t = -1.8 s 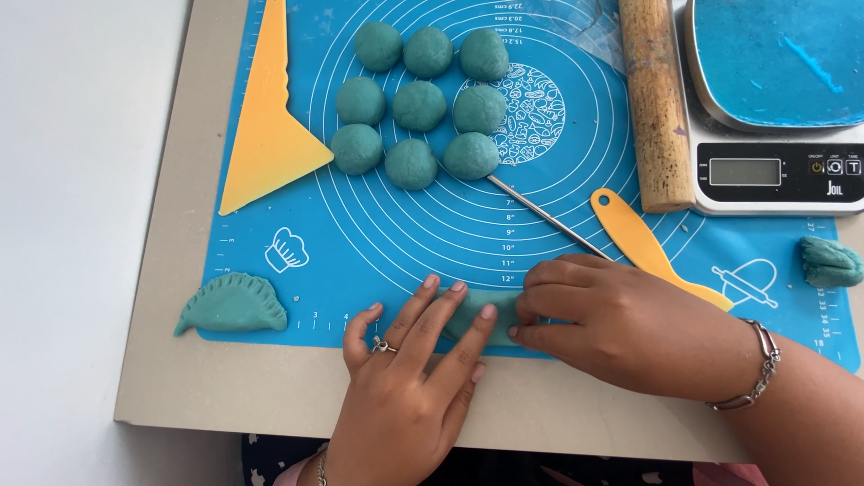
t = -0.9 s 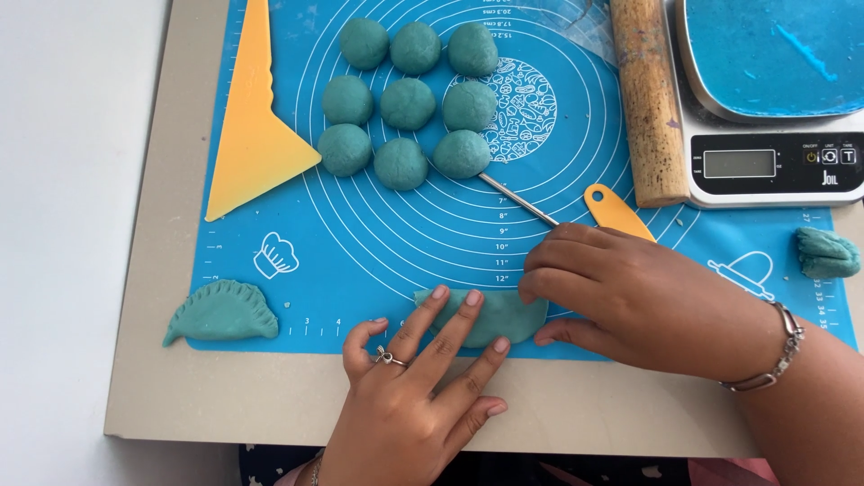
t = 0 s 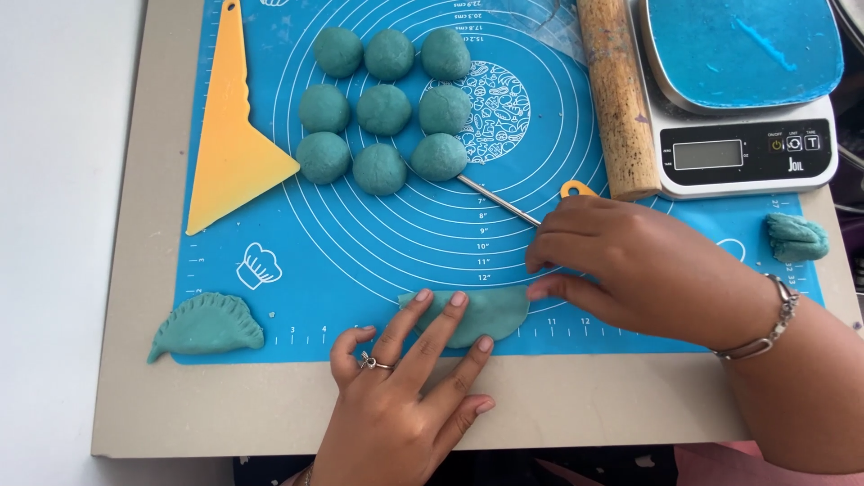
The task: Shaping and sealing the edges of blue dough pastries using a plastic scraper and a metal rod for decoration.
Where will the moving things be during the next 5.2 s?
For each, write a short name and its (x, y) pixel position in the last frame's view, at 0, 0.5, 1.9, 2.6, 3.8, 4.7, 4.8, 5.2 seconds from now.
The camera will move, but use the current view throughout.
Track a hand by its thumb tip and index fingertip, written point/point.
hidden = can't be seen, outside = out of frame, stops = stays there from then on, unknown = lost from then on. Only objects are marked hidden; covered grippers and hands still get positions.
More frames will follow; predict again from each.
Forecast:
left hand: (489, 402)/(490, 346) (490, 402)/(489, 343) (487, 398)/(483, 349) (483, 400)/(483, 355) (472, 389)/(456, 333) (407, 371)/(404, 287) (401, 375)/(407, 288) (396, 373)/(409, 295)
right hand: (534, 295)/(532, 278) (529, 283)/(528, 277) (518, 315)/(514, 269) (515, 284)/(515, 278) (514, 317)/(508, 276) (497, 389)/(439, 344) (496, 390)/(437, 345) (483, 402)/(425, 343)

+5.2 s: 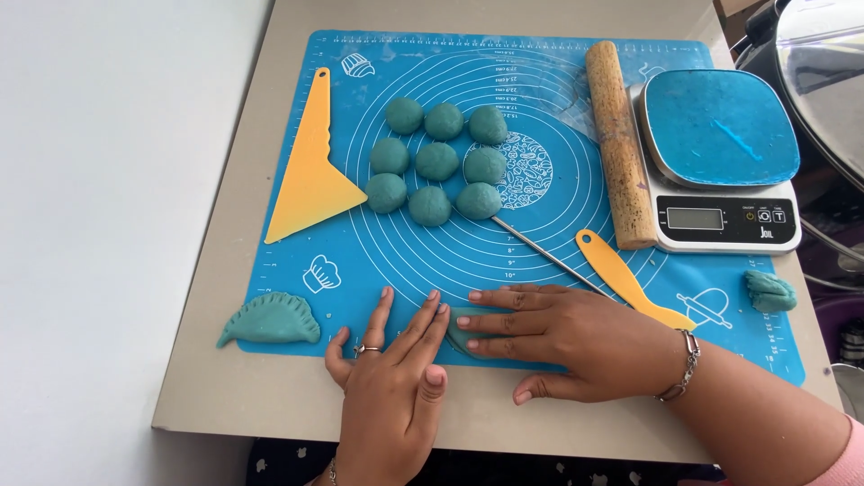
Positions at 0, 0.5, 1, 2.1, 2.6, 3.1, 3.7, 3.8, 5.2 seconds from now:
left hand: (445, 359)/(450, 306) (417, 351)/(434, 310) (429, 354)/(450, 331) (430, 351)/(443, 319) (435, 352)/(449, 333) (443, 351)/(448, 325) (440, 352)/(448, 325) (447, 355)/(450, 325) (448, 356)/(436, 311)
right hand: (512, 395)/(463, 345) (492, 393)/(450, 336) (487, 392)/(448, 332) (487, 393)/(447, 333) (490, 387)/(454, 326) (489, 388)/(450, 329) (484, 386)/(449, 322) (481, 384)/(447, 321) (485, 372)/(451, 310)

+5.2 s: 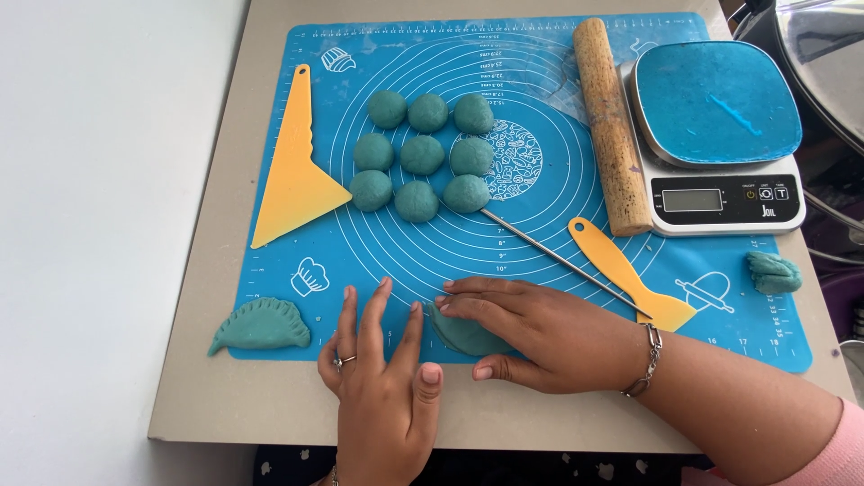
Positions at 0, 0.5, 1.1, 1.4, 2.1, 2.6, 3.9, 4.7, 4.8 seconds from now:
left hand: (434, 357)/(425, 310) (440, 357)/(430, 311) (469, 371)/(442, 307) (491, 400)/(432, 319) (511, 398)/(433, 318) (480, 388)/(417, 315) (472, 386)/(416, 315) stops
right hand: (474, 371)/(439, 309) (471, 376)/(435, 308) (508, 322)/(472, 270) (514, 306)/(478, 260) (507, 319)/(472, 272) (477, 383)/(441, 334) (445, 385)/(413, 316) (449, 386)/(415, 311) (460, 382)/(425, 316)

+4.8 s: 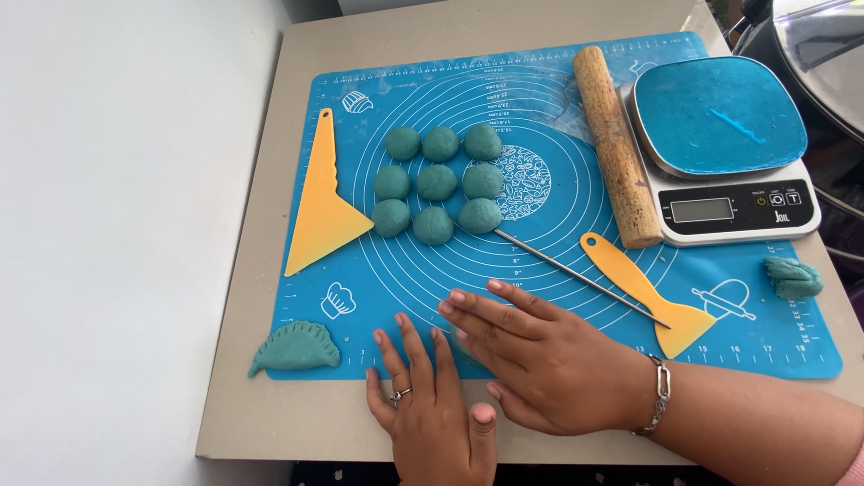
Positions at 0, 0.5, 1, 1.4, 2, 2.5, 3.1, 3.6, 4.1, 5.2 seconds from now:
left hand: (489, 397)/(439, 333) (478, 394)/(441, 335) (456, 375)/(452, 320) (459, 382)/(465, 344) (557, 432)/(472, 350) (533, 415)/(456, 348) (551, 425)/(473, 352) (547, 430)/(470, 353) (546, 427)/(467, 349) (545, 419)/(453, 350)
right hand: (483, 395)/(447, 333) (498, 390)/(453, 337) (476, 404)/(438, 348) (496, 384)/(455, 354) (518, 355)/(477, 315) (534, 344)/(495, 308) (526, 344)/(489, 311) (531, 351)/(492, 315) stops

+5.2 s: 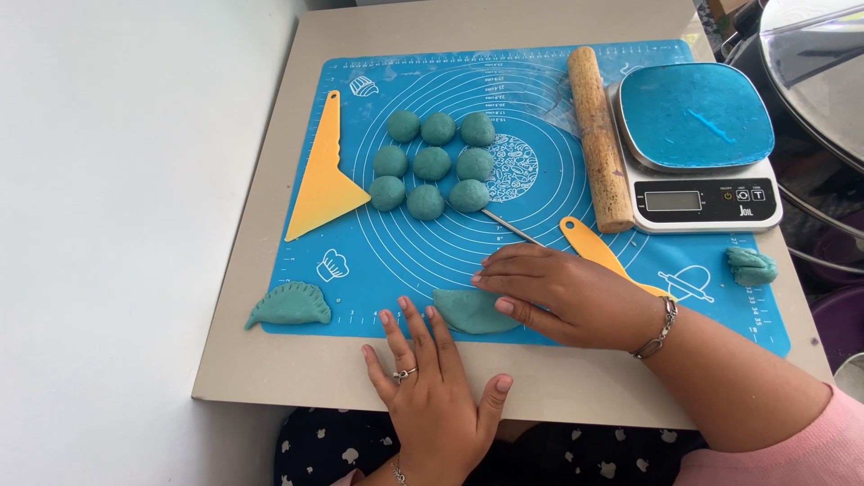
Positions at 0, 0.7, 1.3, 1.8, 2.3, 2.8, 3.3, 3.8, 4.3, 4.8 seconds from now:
left hand: (510, 373)/(432, 309) (505, 370)/(430, 313) (504, 382)/(435, 309) (489, 382)/(434, 316) (462, 358)/(441, 311) (449, 367)/(413, 306) (462, 366)/(433, 297) (456, 357)/(433, 302) (458, 359)/(435, 308) (465, 361)/(436, 300)
right hand: (500, 310)/(471, 283) (468, 363)/(438, 319) (477, 339)/(450, 319) (480, 344)/(447, 324) (470, 339)/(439, 309) (448, 343)/(428, 308) (450, 311)/(430, 298) (449, 314)/(433, 299) (445, 314)/(425, 296) (449, 307)/(426, 296)

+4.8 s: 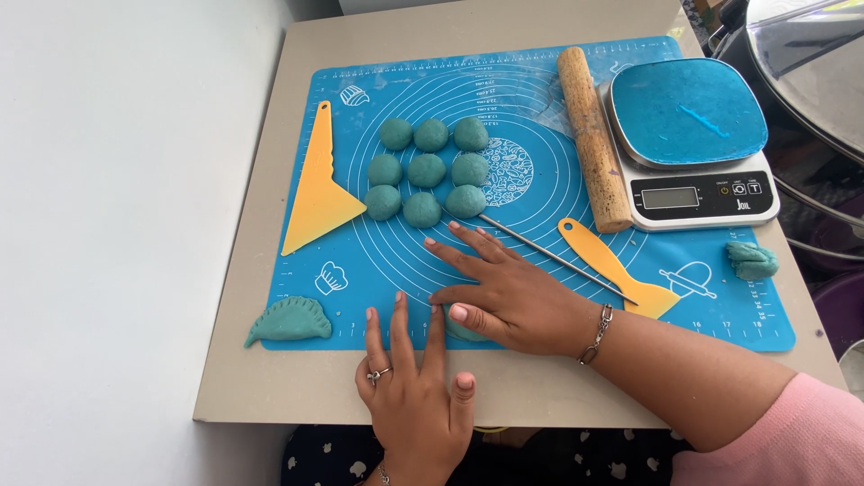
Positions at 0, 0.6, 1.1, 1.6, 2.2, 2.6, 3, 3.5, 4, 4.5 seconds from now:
left hand: (469, 367)/(437, 306) (476, 368)/(436, 305) (499, 370)/(445, 309) (530, 375)/(449, 317) (531, 373)/(447, 320) (530, 366)/(445, 322) (524, 365)/(439, 332) (527, 365)/(446, 326) (532, 375)/(451, 329) (533, 381)/(449, 332)
right hand: (451, 313)/(427, 302) (460, 302)/(429, 298) (461, 300)/(425, 295) (467, 300)/(429, 297) (469, 300)/(430, 297) (467, 307)/(431, 297) (466, 318)/(430, 300) (472, 326)/(437, 309) (488, 316)/(447, 289) (502, 307)/(459, 285)

